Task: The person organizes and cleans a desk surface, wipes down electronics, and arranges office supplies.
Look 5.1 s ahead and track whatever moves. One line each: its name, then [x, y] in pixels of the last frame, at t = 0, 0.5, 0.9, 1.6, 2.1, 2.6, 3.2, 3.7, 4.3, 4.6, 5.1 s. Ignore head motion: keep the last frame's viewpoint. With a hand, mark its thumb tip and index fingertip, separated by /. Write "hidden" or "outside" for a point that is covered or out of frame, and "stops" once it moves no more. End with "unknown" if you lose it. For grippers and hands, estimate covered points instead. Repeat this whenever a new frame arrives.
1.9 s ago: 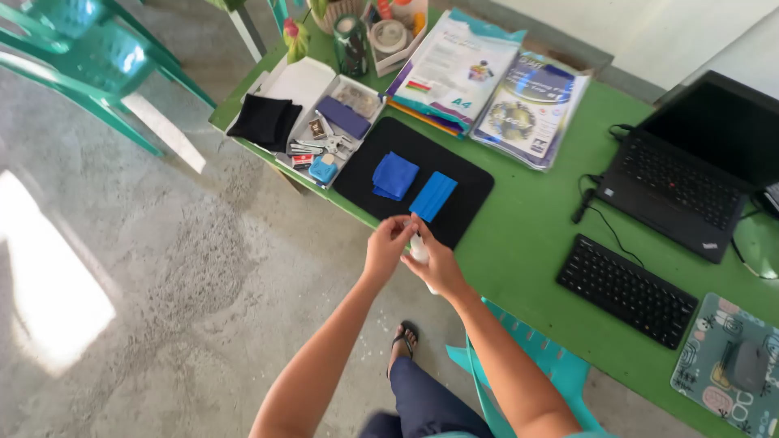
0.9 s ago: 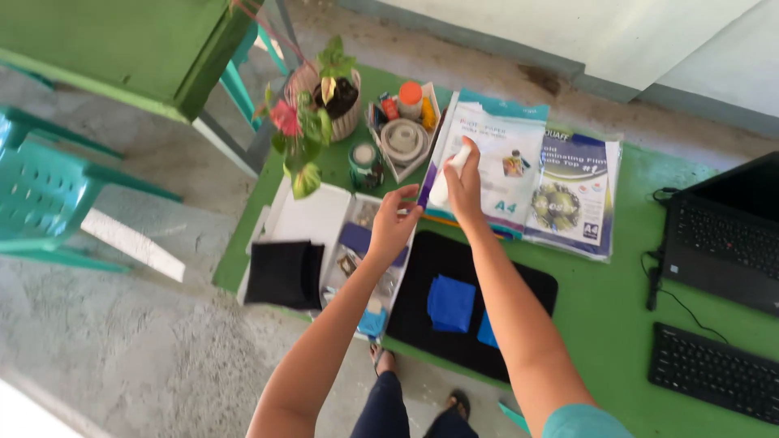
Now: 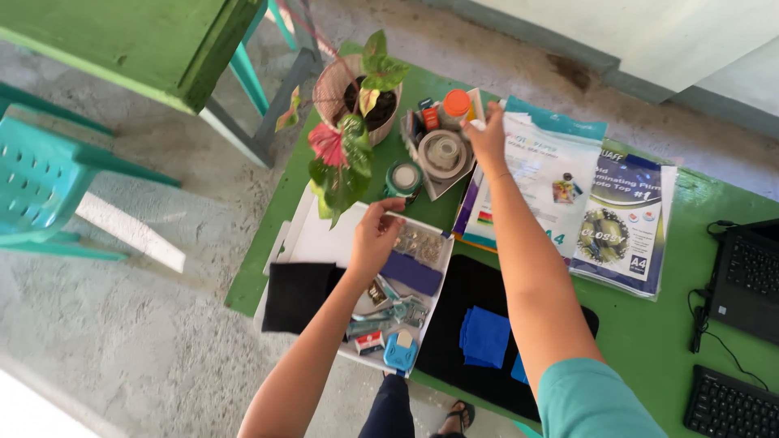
small white spray bottle: [476, 127] [454, 121] stops
black cloth: [296, 296] [314, 298] [306, 297] [632, 392] [599, 386] [631, 309] [622, 390] [597, 311] [602, 390] [629, 337] [601, 225]
blue squeegee card: [519, 369] [519, 369] [519, 369] [519, 369] [519, 369] [519, 369] [519, 369] [523, 321] [505, 314] [497, 297] [497, 297]
stack of laminating film packs: [621, 221] [621, 221] [621, 221] [621, 221] [621, 221] [621, 221] [621, 221] [621, 221] [621, 221] [621, 221] [629, 188]
left hand: [399, 221]/[400, 203] [337, 289]/[306, 266] [316, 283]/[305, 274] [553, 350]/[555, 326] [562, 366]/[564, 341] [572, 363]/[565, 325] [559, 359]/[558, 334] [537, 364]/[537, 335] [533, 360]/[530, 329] [558, 312]/[553, 283] [550, 227]/[539, 225]
right hand: [462, 120]/[489, 101] [472, 195]/[493, 178] [483, 284]/[482, 271] [643, 415]/[652, 401] [569, 373]/[587, 350] [601, 305]/[620, 285] [600, 399]/[605, 368] [567, 299]/[581, 282] [587, 409]/[586, 389] [614, 337]/[616, 321] [592, 220]/[598, 207]

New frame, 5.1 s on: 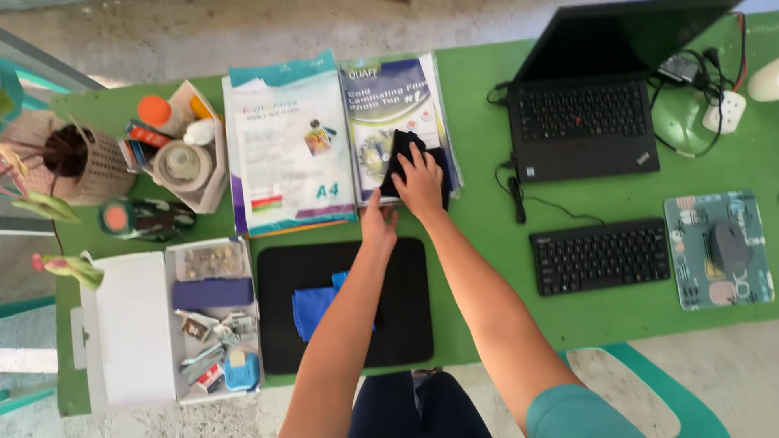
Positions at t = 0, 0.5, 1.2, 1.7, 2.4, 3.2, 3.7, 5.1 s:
black cloth: [414, 168] [427, 173] [411, 97] [413, 200] [391, 145] [440, 83] [394, 132] [449, 99]
stack of laminating film packs: [397, 125] [394, 122] [401, 112] [335, 94] [272, 91] [326, 96] [316, 98] [348, 117]
left hand: [376, 190]/[371, 190] [384, 170]/[372, 161] [386, 171]/[372, 143] [329, 159]/[310, 143] [264, 157]/[255, 143] [305, 154]/[299, 138] [295, 156]/[288, 140] [319, 161]/[312, 135]
right hand: [399, 169]/[398, 152] [418, 188]/[410, 169] [400, 101]/[400, 75] [391, 224]/[380, 200] [369, 153]/[366, 125] [412, 89]/[430, 58] [369, 131]/[360, 121] [431, 93]/[446, 71]

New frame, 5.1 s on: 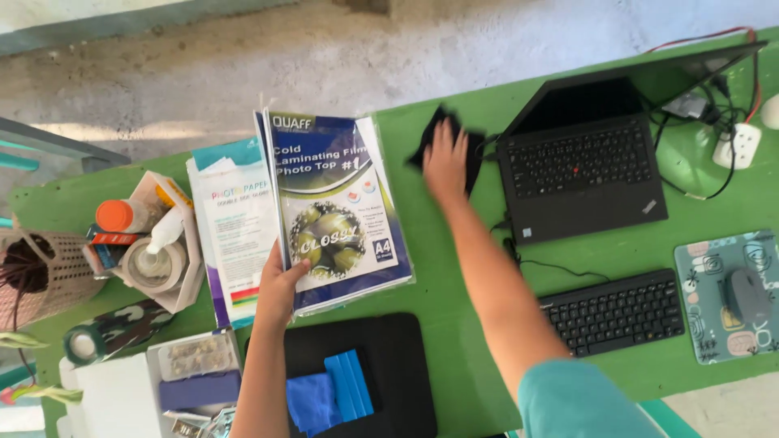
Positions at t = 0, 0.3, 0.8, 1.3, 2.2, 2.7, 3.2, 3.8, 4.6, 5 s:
black cloth: [448, 151] [450, 204] [483, 297] [491, 288] [506, 347] [645, 406] [658, 402] [627, 391] [549, 353] [663, 236]
stack of laminating film packs: [335, 207] [337, 204] [378, 207] [394, 191] stops
compact black keyboard: [611, 313] [611, 313] [611, 313] [611, 313] [611, 313] [611, 313] [653, 305] [662, 299] [649, 265] [693, 275]
left hand: [308, 261]/[298, 228] [316, 259]/[301, 225] [360, 255]/[346, 223] [378, 244]/[352, 216] [490, 321]/[499, 293] [642, 394]/[656, 330] [651, 366]/[667, 293] [644, 350]/[656, 279] [609, 326]/[565, 236] [609, 332]/[585, 244]
right hand: [427, 146]/[442, 121] [426, 203]/[448, 175] [467, 305]/[471, 273] [471, 291]/[479, 261] [484, 358]/[486, 328] [627, 420]/[623, 399] [638, 412]/[634, 393] [616, 401]/[606, 384] [552, 358]/[537, 341] [658, 242]/[657, 227]

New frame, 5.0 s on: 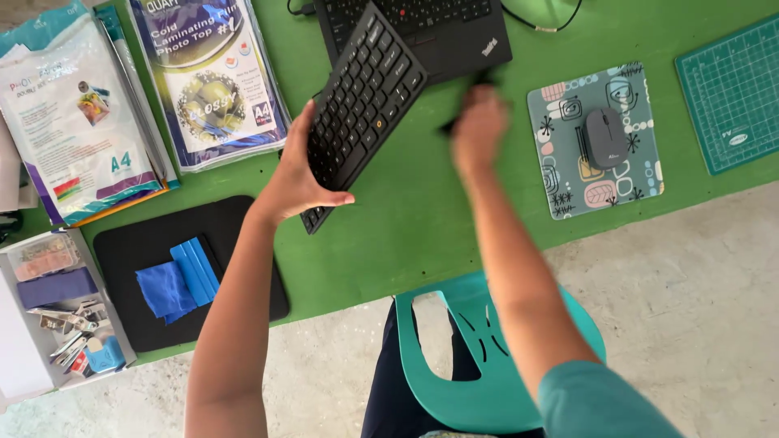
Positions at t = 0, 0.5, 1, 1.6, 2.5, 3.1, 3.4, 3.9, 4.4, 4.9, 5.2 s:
black cloth: [472, 103] [425, 249] [538, 98] [349, 88] [329, 16] outside outside outside outside outside outside
compact black keyboard: [359, 112] [438, 152] [448, 166] [433, 169] stops
left hand: [353, 201]/[308, 101] [420, 217]/[420, 127] [439, 219]/[451, 144] [384, 164]/[356, 121] [353, 122]/[328, 84] [332, 100]/[308, 57] [308, 32]/outside outside outside outside outside
right hand: [466, 111]/[467, 94] [427, 262]/[411, 253] [550, 107]/[536, 83] [346, 93]/[325, 75] [339, 45]/[331, 24] outside [371, 1]/outside outside outside outside outside

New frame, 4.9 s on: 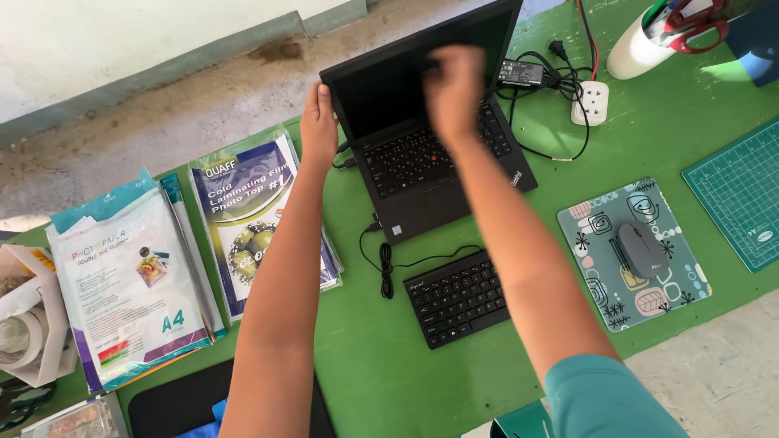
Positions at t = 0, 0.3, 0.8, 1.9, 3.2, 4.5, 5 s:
black cloth: [441, 67] [435, 71] [489, 42] [502, 45] [512, 66] [682, 145] [584, 109]
black laptop charger cable: [556, 152] [556, 152] [556, 152] [556, 152] [556, 152] [556, 152] [541, 98]
left hand: [323, 85]/[330, 80] [328, 84]/[331, 80] [327, 86]/[336, 83] [314, 92]/[320, 83] [317, 91]/[324, 84] [571, 153]/[578, 129] [566, 97]/[559, 98]
right hand: [433, 80]/[436, 58] [426, 73]/[437, 61] [467, 59]/[478, 46] [482, 53]/[487, 46] [501, 68]/[516, 63] [683, 127]/[690, 106] [581, 122]/[576, 103]

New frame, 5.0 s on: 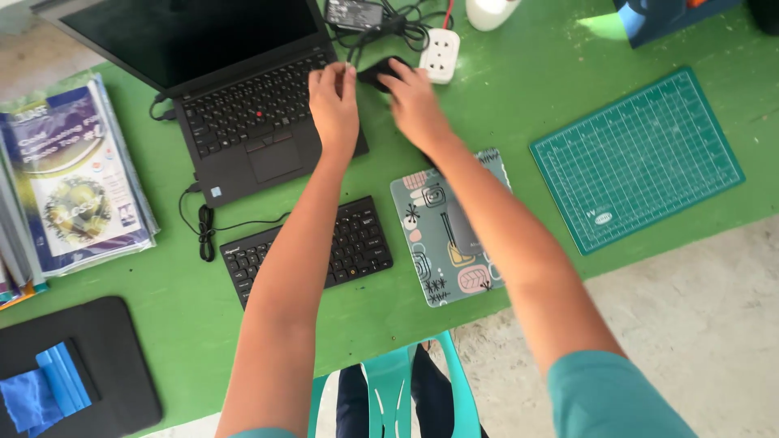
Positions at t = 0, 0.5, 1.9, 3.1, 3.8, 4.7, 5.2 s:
black cloth: [396, 83] [448, 118] [419, 303] [446, 317] [550, 180] [453, 194] [544, 113]
patterned mouse pad: [450, 231] [450, 231] [450, 231] [476, 221] [460, 264] [434, 326] [477, 262]
gray wireless mouse: [468, 231] [468, 231] [468, 231] [483, 216] [472, 237] [442, 297] [490, 235]
black laptop charger cable: [353, 63] [368, 96] [405, 122] stops
left hand: [353, 70]/[349, 69] [375, 105]/[370, 105] [363, 283]/[375, 245] [437, 244]/[427, 221] [433, 292]/[420, 270] [408, 355]/[393, 333] [447, 289]/[429, 271]
right hand: [395, 99]/[383, 75] [437, 140]/[419, 119] [393, 311]/[388, 282] [437, 339]/[416, 323] [509, 185]/[504, 156] [426, 212]/[406, 194] [508, 119]/[501, 90]

